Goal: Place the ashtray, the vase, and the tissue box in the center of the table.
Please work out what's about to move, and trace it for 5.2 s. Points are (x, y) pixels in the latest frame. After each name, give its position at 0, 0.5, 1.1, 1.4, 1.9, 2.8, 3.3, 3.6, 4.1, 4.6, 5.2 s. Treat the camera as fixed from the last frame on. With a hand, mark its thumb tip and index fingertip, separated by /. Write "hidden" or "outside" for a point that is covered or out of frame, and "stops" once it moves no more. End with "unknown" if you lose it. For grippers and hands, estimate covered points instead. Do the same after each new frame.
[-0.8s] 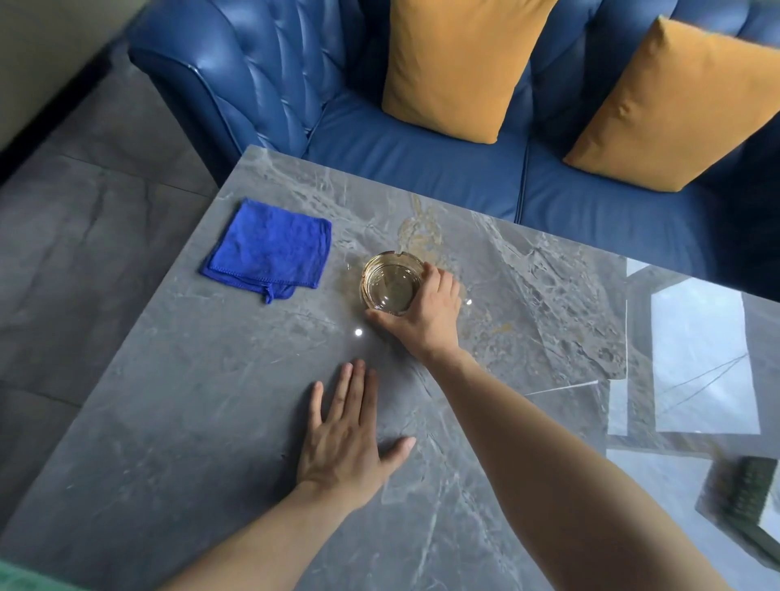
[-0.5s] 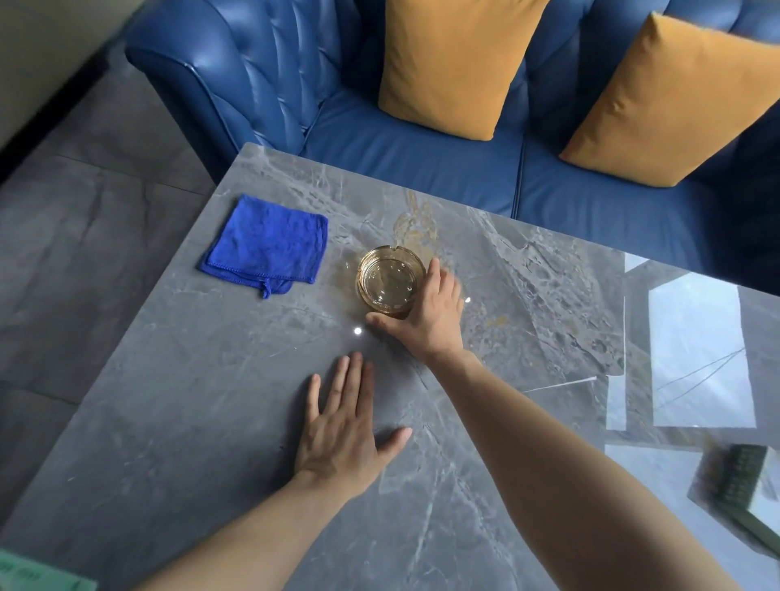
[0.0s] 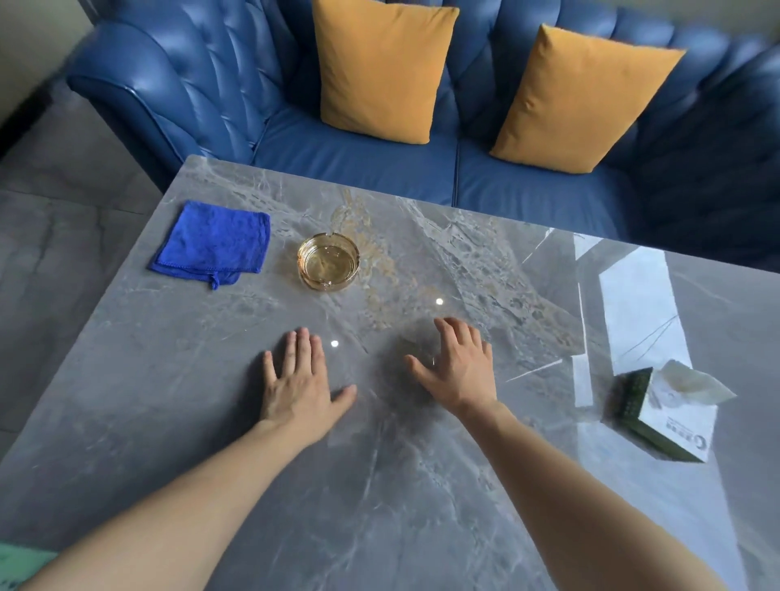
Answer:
glass vase with cork lid and plant: hidden outside outside outside outside outside outside outside (588, 378) (444, 292) (390, 257)
left hand: (352, 384)/(310, 336) (486, 417)/(466, 365) (691, 523)/(660, 494) (771, 562)/(731, 523) (774, 540)/(740, 470) (762, 535)/(735, 468) (778, 550)/(738, 507) (610, 472)/(575, 422) (353, 362)/(317, 317) (343, 358)/(314, 305) (341, 357)/(311, 307)
right hand: (408, 355)/(437, 321) (554, 451)/(576, 417) (773, 578)/outside outside outside outside outside outside (556, 393)/(588, 375) (419, 305)/(444, 287) (369, 271)/(395, 253)

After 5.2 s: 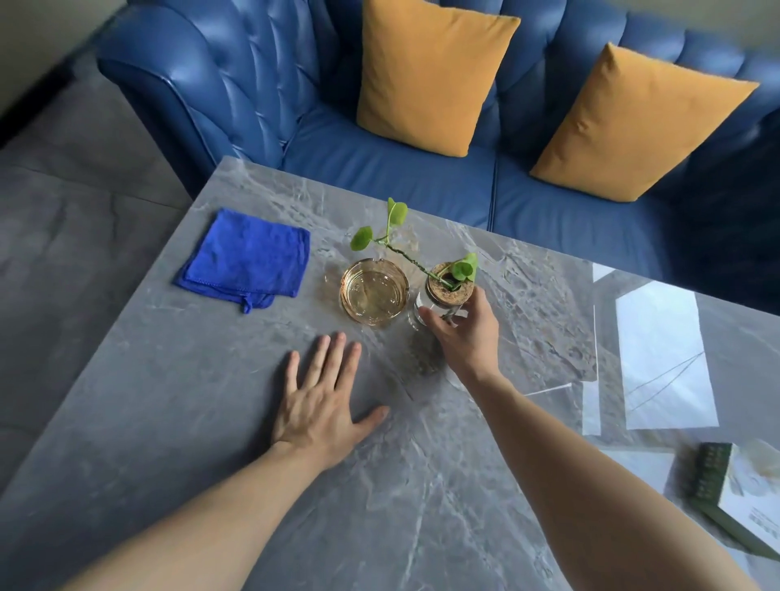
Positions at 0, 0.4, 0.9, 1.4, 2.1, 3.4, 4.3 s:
white and green tissue box: (743, 496) (743, 496) (743, 496) (743, 496) (743, 496) (685, 446) (522, 350)
left hand: (383, 404)/(350, 342) (382, 404)/(350, 341) (384, 402)/(351, 339) (414, 417)/(388, 364) (654, 509)/(622, 440) (656, 478)/(640, 445) (493, 374)/(476, 336)
right hand: (421, 309)/(449, 289) (418, 308)/(449, 289) (440, 346)/(486, 321) (543, 438)/(586, 403) (755, 556)/outside (718, 494)/(726, 448) (546, 385)/(560, 347)

